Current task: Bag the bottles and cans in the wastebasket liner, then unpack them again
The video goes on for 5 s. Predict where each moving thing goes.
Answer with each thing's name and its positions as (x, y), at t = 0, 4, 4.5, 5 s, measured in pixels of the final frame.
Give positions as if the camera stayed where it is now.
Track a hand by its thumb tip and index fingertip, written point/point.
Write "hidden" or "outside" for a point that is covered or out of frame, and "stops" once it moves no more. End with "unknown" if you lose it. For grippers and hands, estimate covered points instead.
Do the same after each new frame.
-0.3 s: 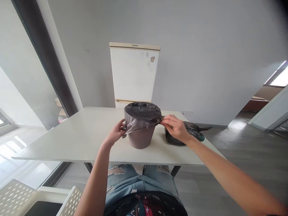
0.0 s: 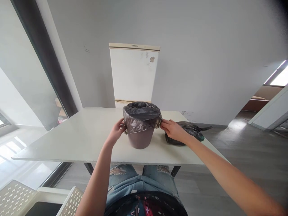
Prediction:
left hand: (128, 127)/(127, 118) (118, 121)/(123, 124) unknown
right hand: (162, 128)/(161, 129) (135, 123)/(137, 120) (143, 105)/(141, 107) (155, 125)/(151, 123)

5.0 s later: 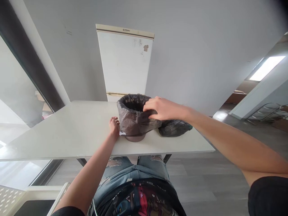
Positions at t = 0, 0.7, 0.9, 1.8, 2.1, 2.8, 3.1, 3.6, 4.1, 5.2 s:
mauve plastic wastebasket: (135, 123) (137, 111) (144, 107) (163, 105) stops
empty black bin liner: (137, 115) (136, 102) (143, 99) (166, 98) stops
filled black trash bag: (175, 127) (175, 127) (175, 127) (175, 127) (168, 127) (131, 118) (135, 114) stops
left hand: (117, 117)/(117, 119) (117, 120)/(116, 119) (118, 120)/(117, 119) (120, 120)/(121, 120) (126, 120)/(127, 120) (119, 115)/(122, 113) (122, 114)/(125, 112) (131, 119)/(136, 115) (133, 120)/(135, 121) (133, 119)/(135, 119)
right hand: (149, 117)/(144, 115) (146, 101)/(144, 101) (152, 98)/(150, 98) (196, 106)/(194, 108) (177, 122)/(177, 123) (139, 117)/(139, 118) (142, 116)/(142, 114) (140, 120)/(139, 122) (138, 122)/(139, 121) (134, 124)/(138, 124)

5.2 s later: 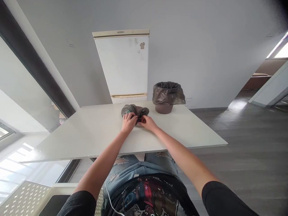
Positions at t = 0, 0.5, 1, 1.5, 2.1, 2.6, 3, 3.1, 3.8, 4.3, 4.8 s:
clear bottle with teal cap: hidden hidden hidden hidden hidden hidden (134, 118) (134, 118) (133, 119) (137, 117) (149, 110)
left hand: (136, 118)/(138, 118) (128, 114)/(129, 114) (124, 112)/(125, 112) (128, 113)/(126, 110) (122, 118)/(123, 115) (129, 118)/(124, 112) (127, 120)/(121, 111) (126, 120)/(119, 111) (132, 122)/(136, 118) (139, 120)/(140, 116) (133, 118)/(134, 117)
right hand: (138, 123)/(141, 122) (148, 118)/(148, 119) (145, 120)/(140, 117) (143, 122)/(138, 123) (141, 124)/(141, 122) (143, 126)/(142, 129) (144, 125)/(140, 127) (143, 126)/(142, 129) (140, 122)/(142, 125) (138, 123)/(138, 114) (151, 110)/(150, 108)

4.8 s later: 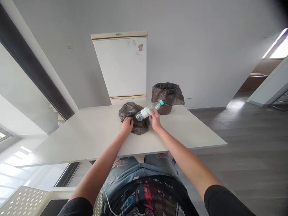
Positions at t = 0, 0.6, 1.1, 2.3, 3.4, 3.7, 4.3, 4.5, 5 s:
filled black trash bag: (133, 117) (129, 118) (127, 118) (135, 116) (136, 118) (137, 119) (137, 120) (134, 121) (132, 120)
clear bottle with teal cap: (148, 111) (153, 110) (133, 113) (95, 114) stops
left hand: (132, 119)/(134, 119) (122, 119)/(122, 118) (133, 120)/(131, 114) (120, 117)/(119, 113) (125, 122)/(126, 122) (125, 122)/(126, 119) (126, 123)/(126, 119) (122, 123)/(124, 119) (147, 130)/(139, 123)
right hand: (150, 111)/(149, 109) (150, 112)/(154, 108) (141, 120)/(139, 116) (134, 128)/(131, 129) (144, 119)/(143, 116) (143, 120)/(146, 115) (146, 116)/(145, 113) (143, 117)/(141, 115) (143, 115)/(140, 119)

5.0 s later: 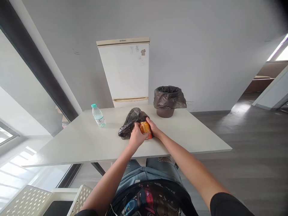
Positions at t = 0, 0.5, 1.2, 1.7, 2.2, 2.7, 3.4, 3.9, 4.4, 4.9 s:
filled black trash bag: (135, 123) (142, 124) (142, 124) (144, 123) (143, 123) (144, 123) (145, 123) (143, 124) (143, 124) (148, 124)
orange soda can: (145, 129) (119, 110) (116, 117) stops
clear bottle with teal cap: hidden hidden hidden hidden hidden hidden (142, 123) (149, 119) (148, 126) (141, 131)
left hand: (149, 133)/(142, 126) (124, 115)/(115, 108) (121, 116)/(112, 111) (132, 124)/(134, 120) (133, 123)/(132, 117) (133, 126)/(133, 119) (136, 127)/(137, 121) (134, 125)/(133, 118) (132, 123)/(132, 118) (141, 131)/(142, 132)
right hand: (145, 118)/(142, 122) (157, 118)/(158, 119) (156, 117)/(155, 115) (155, 116)/(157, 114) (139, 128)/(139, 129) (141, 128)/(137, 122) (141, 124)/(140, 121) (160, 112)/(156, 116) (163, 110)/(158, 116) (153, 113)/(149, 118)

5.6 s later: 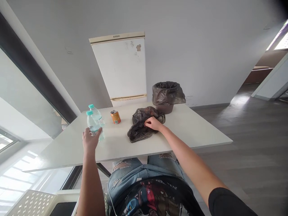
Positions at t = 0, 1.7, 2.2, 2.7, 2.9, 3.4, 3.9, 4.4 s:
filled black trash bag: (145, 124) hidden (146, 121) (149, 123) (146, 123) (145, 123) (148, 125) (147, 129)
clear bottle with teal cap: (94, 126) (89, 129) stops
orange soda can: hidden hidden (147, 128) (130, 126) (115, 125) (114, 128) stops
left hand: (102, 128)/(94, 128) (147, 129)/(144, 121) (151, 130)/(143, 125) (133, 133)/(126, 122) (120, 130)/(110, 124) (119, 131)/(108, 126) (136, 140)/(134, 131) (129, 139)/(132, 136)

